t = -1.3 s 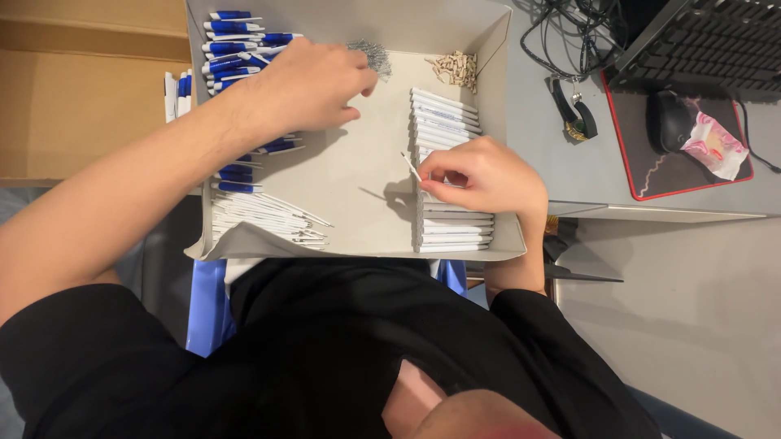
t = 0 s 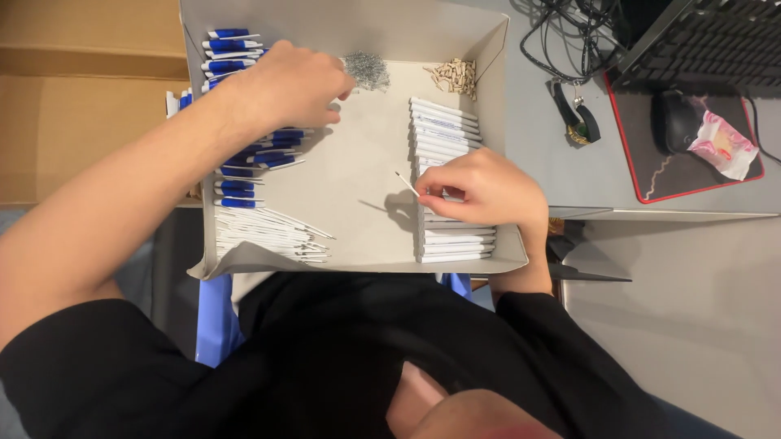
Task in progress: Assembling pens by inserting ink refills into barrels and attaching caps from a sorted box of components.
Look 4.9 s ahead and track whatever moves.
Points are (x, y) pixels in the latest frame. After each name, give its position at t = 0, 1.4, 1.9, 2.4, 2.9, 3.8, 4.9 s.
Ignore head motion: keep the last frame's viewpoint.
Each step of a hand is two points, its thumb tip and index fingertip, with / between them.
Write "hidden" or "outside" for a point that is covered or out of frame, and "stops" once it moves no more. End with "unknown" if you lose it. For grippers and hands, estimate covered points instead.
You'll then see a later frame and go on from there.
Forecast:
left hand: (333, 112)/(336, 102) (348, 88)/(341, 86) (333, 79)/(342, 87) (333, 77)/(336, 80) (329, 75)/(332, 86) (331, 144)/(330, 144) (318, 102)/(319, 99)

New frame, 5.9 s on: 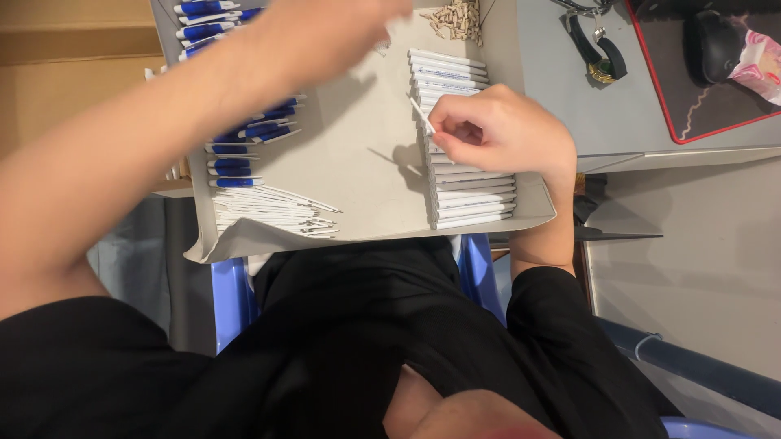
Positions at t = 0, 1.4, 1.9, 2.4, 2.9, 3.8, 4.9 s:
thin white ink refill: (431, 128) (425, 117) (431, 126) (391, 105) (322, 87) hidden hidden
left hand: (358, 34)/(396, 19) (422, 117)/(403, 104) (427, 135)/(429, 131) (393, 107)/(397, 97) (339, 90)/(355, 86) (408, 63)/(385, 65) (404, 53)/(381, 47)
right hand: (440, 135)/(444, 139) (435, 127)/(435, 120) (432, 135)/(432, 140) (583, 44)/(555, 58) (544, 265)/(516, 278) (411, 239)/(415, 243) (424, 226)/(425, 230)

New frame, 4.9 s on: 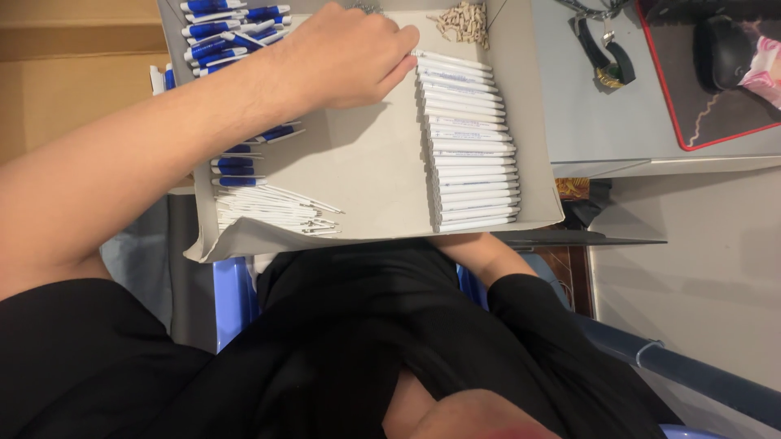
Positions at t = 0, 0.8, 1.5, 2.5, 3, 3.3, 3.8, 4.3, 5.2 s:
thin white ink refill: hidden hidden hidden hidden hidden hidden (353, 103) (331, 118) (371, 122)
small metal spring: hidden hidden hidden hidden hidden hidden (375, 110) (353, 122) (374, 122)
white pen barrel: hidden hidden hidden (462, 86) (463, 83) (468, 67) (439, 111) (427, 120) (438, 126)
left hand: (411, 59)/(388, 53) (408, 58)/(385, 53) (421, 90)/(408, 77) (417, 77)/(411, 73) (414, 64)/(412, 55) (408, 45)/(409, 36) (351, 99)/(355, 87) (356, 125)/(346, 98) (363, 116)/(357, 119)
right hand: (427, 231)/(428, 235) (422, 259)/(421, 263) (514, 124)/(506, 164) (563, 391)/(535, 384) unknown

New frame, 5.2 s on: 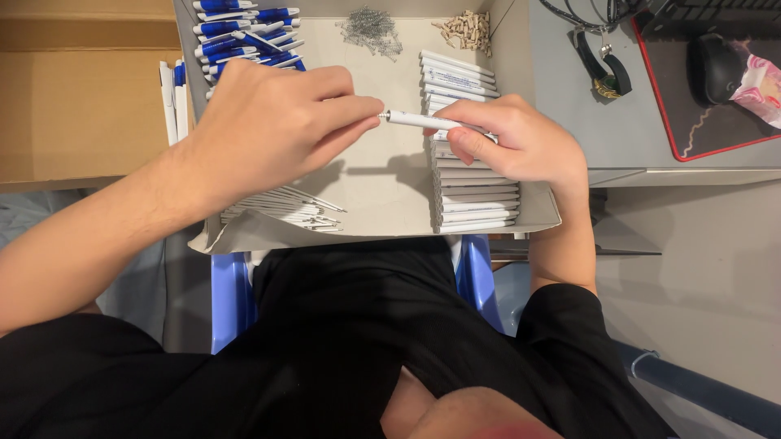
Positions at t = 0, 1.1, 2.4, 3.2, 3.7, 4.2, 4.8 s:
white pen barrel: (443, 124) (439, 136) (389, 158) (374, 166) stops
left hand: (373, 110)/(366, 113) (396, 135)/(383, 129) (381, 146)/(371, 148) (336, 131)/(339, 156) (323, 134)/(337, 155) (339, 136)/(341, 156) (347, 140)/(346, 156)
right hand: (453, 129)/(433, 136) (439, 143)/(428, 141) (436, 45)/(435, 39) (468, 42)/(459, 46) (463, 42)/(463, 46) (476, 41)/(469, 47) (472, 38)/(473, 46)

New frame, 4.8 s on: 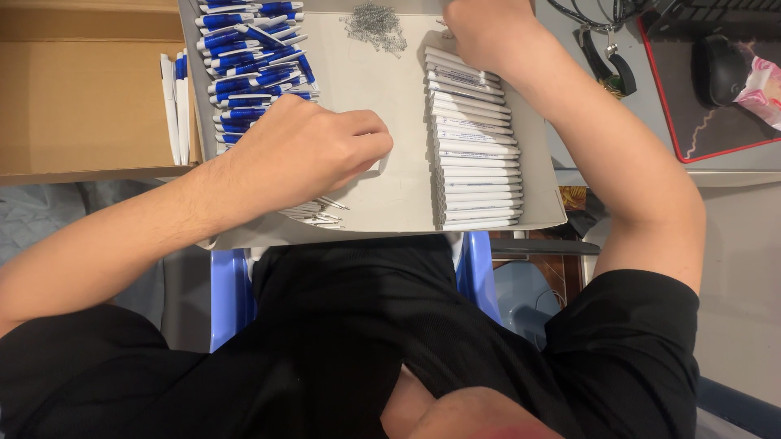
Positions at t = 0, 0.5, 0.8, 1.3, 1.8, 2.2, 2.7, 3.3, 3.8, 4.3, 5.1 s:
white pen barrel: (375, 166) (381, 160) (382, 158) (386, 154) (385, 157) stops
small beige plastic pen insert: hidden hidden (400, 120) (389, 147) hidden hidden hidden hidden hidden hidden hidden
left hand: (352, 138)/(351, 154) (380, 142)/(358, 146) (378, 146)/(377, 147) (382, 156)/(385, 153) (381, 156)/(385, 153) (379, 162)/(382, 135) (255, 41)/(255, 28) (273, 111)/(267, 99) (257, 97)/(267, 105) (269, 111)/(271, 112) (273, 117)/(275, 130)
right hand: (477, 36)/(477, 45) (459, 38)/(449, 36) (416, 119)/(406, 121) (403, 145)/(399, 153) (408, 141)/(400, 154) (415, 140)/(400, 147) (392, 174)/(379, 157) (388, 160)/(386, 155) (390, 155)/(387, 153) (393, 153)/(397, 153) (392, 154)/(385, 149)

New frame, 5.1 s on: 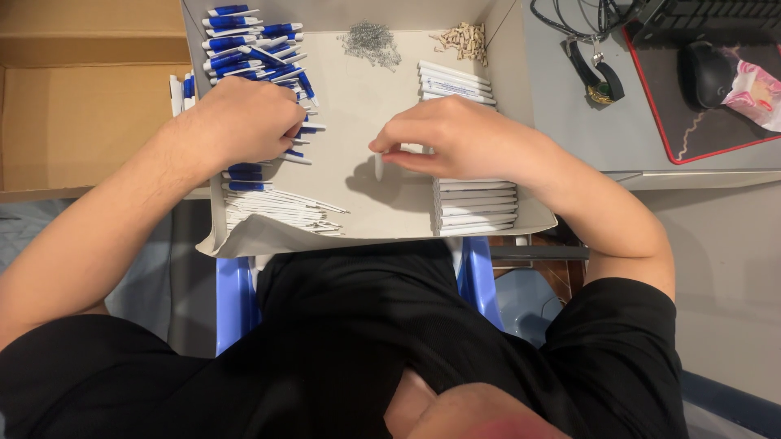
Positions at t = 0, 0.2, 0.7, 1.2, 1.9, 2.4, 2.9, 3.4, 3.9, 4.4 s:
white pen barrel: (378, 166) (379, 165) (384, 167) (407, 118) (423, 128) (425, 135) (422, 144) (422, 149) stops
blue pen cap with white clip: hidden (298, 134) (309, 116) (342, 122) (348, 128) (359, 136) (363, 146) (360, 152) stops
left hand: (275, 129)/(276, 141) (279, 130)/(277, 137) (318, 121)/(309, 105) (338, 113)/(345, 109) (336, 131)/(357, 118) (348, 144)/(363, 124) (357, 153)/(376, 137) (367, 162)/(373, 168) (370, 164)/(382, 172) (366, 163)/(378, 175)
right hand: (388, 159)/(381, 154) (387, 159)/(384, 155) (388, 151)/(375, 143) (391, 117)/(362, 110) (389, 129)/(371, 119) (384, 141)/(378, 121) (382, 153)/(371, 129) (384, 161)/(368, 137) (389, 167)/(366, 126) (393, 167)/(373, 138)

